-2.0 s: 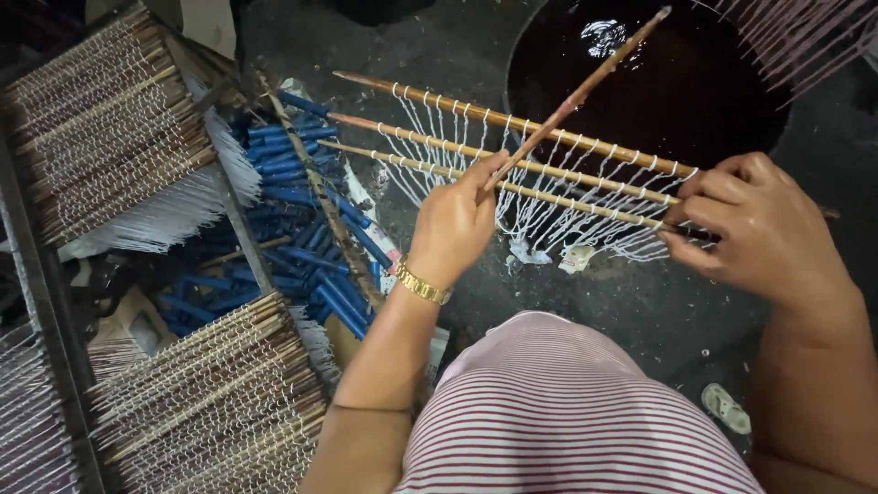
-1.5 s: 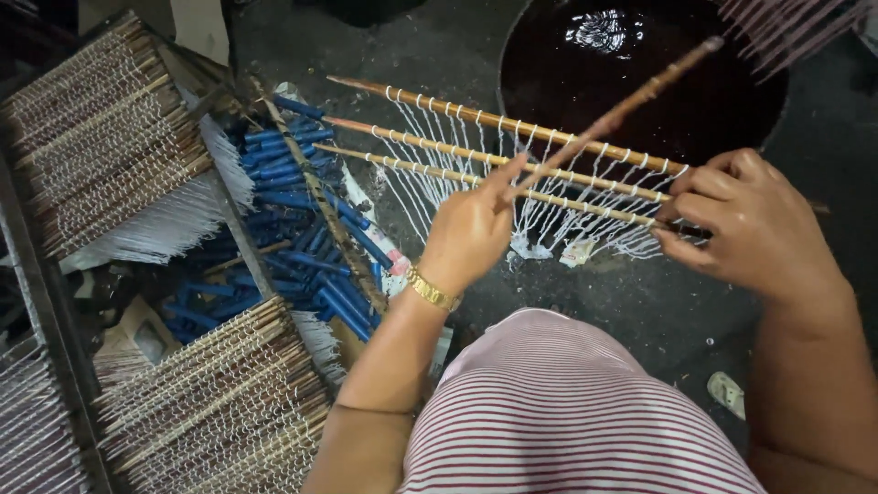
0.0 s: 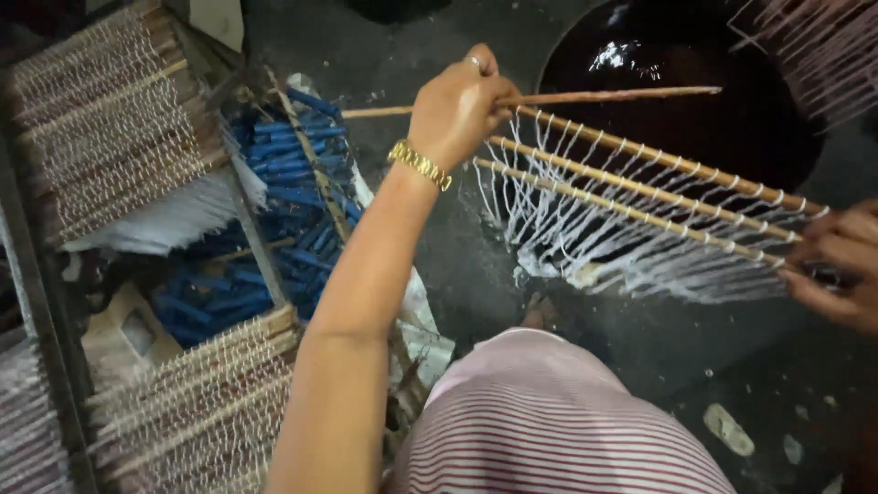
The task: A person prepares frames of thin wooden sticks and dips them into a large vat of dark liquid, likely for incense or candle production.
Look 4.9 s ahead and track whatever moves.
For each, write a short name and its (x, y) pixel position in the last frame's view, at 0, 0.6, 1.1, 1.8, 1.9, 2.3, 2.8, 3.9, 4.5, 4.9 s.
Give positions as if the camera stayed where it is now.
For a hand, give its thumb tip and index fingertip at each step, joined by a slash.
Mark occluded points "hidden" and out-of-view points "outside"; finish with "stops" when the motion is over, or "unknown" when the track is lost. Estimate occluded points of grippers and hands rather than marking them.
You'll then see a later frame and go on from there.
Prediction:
bunch of three wooden rods with hanging wicks: (631, 189) (732, 117) (736, 64) (601, 153) (601, 151) (641, 105) (639, 109) (639, 110) (643, 115) (651, 124)
single wooden stick: (532, 100) (689, 45) (533, 73) (429, 288) (426, 296) (437, 283) (435, 306) (442, 304) (442, 309) (444, 295)
left hand: (504, 101)/(507, 98) (658, 49)/(681, 37) (518, 81)/(535, 59) (427, 312)/(417, 324) (428, 314)/(419, 326) (442, 301)/(431, 312) (435, 317)/(426, 315) (437, 321)/(438, 321) (441, 321)/(442, 321) (435, 311)/(432, 311)
right hand: (781, 274)/(791, 259) (837, 210)/(852, 201) (816, 134)/(828, 134) (630, 232)/(640, 227) (633, 230)/(643, 226) (679, 179)/(690, 177) (671, 182)/(679, 178) (667, 192)/(676, 188) stops

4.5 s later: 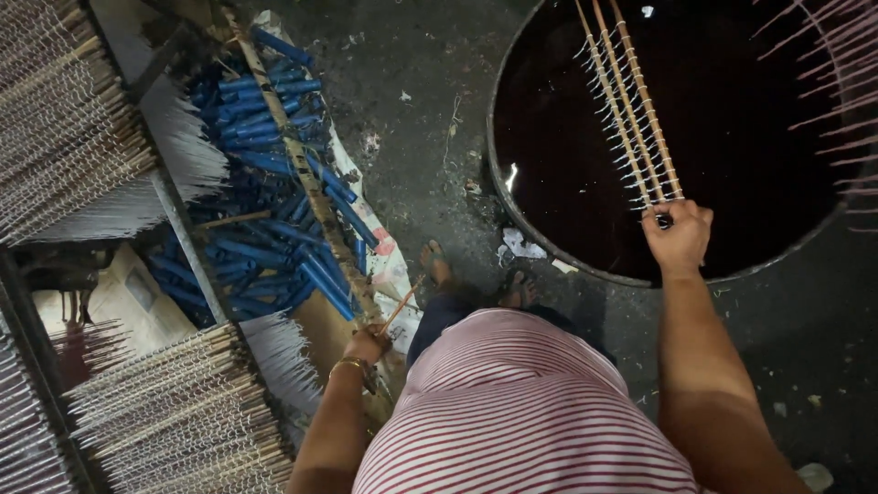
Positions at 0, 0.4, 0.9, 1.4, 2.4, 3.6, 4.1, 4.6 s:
bunch of three wooden rods with hanging wicks: (631, 110) (639, 121) (636, 126) (732, 53) outside outside (796, 16) (802, 39)
single wooden stick: (390, 320) (395, 302) (409, 231) (534, 170) (478, 210) (481, 210) (557, 127) (542, 170)
left hand: (386, 334)/(390, 332) (382, 322)/(382, 318) (388, 255)/(397, 242) (487, 192)/(507, 169) (480, 214)/(486, 222) (475, 218)/(492, 220) (521, 156)/(545, 113) (507, 184)/(517, 173)
right hand: (646, 213)/(655, 209) (649, 213)/(656, 211) (655, 217)/(667, 213) (796, 217)/(816, 198) outside outside outside outside

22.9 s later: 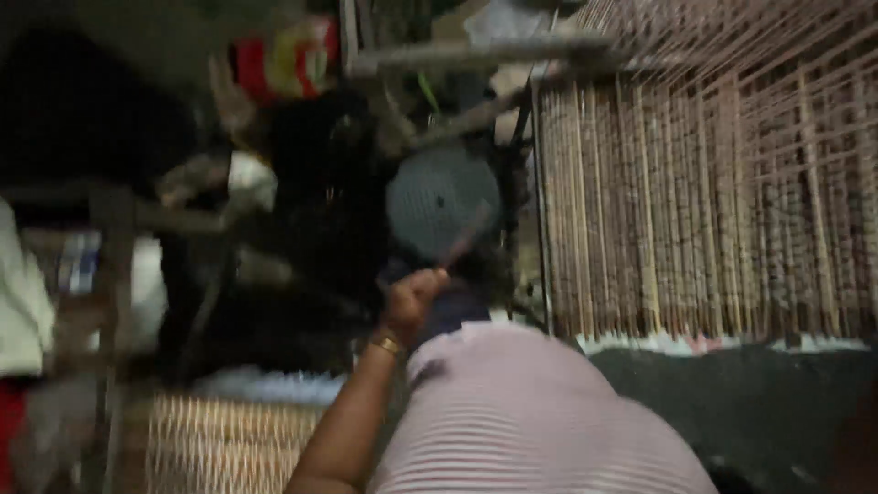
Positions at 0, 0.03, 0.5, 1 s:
single wooden stick: (453, 251) (458, 254) (379, 238) (373, 223)
left hand: (438, 278)/(445, 285) (441, 272)/(446, 274) (381, 241)/(380, 249) (373, 225)/(374, 239)

